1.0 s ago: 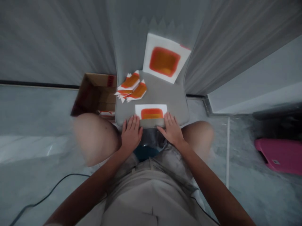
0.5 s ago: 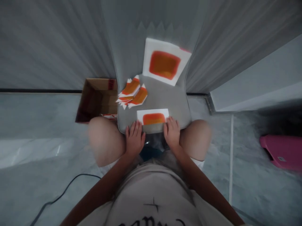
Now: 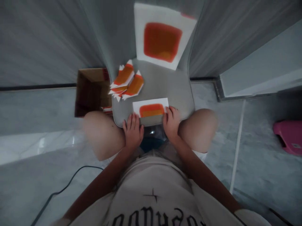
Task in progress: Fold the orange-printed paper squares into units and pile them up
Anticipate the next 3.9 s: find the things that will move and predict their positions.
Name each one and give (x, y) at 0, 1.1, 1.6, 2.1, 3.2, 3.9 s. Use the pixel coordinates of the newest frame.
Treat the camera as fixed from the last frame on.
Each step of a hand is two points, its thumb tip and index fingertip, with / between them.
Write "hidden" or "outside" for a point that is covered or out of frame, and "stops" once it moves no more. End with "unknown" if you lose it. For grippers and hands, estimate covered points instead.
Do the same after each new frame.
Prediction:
orange-printed paper square: (151, 109) (152, 106) (160, 113) (153, 112) (148, 114) (158, 108)
left hand: (142, 126)/(138, 114) (143, 125)/(143, 116) (154, 118)/(155, 112) (142, 109)/(141, 106) (152, 126)/(151, 113) (162, 123)/(159, 109)
right hand: (166, 113)/(165, 107) (160, 105)/(161, 103) (168, 109)/(161, 117) (147, 118)/(144, 117) (156, 108)/(155, 99) (169, 120)/(165, 118)

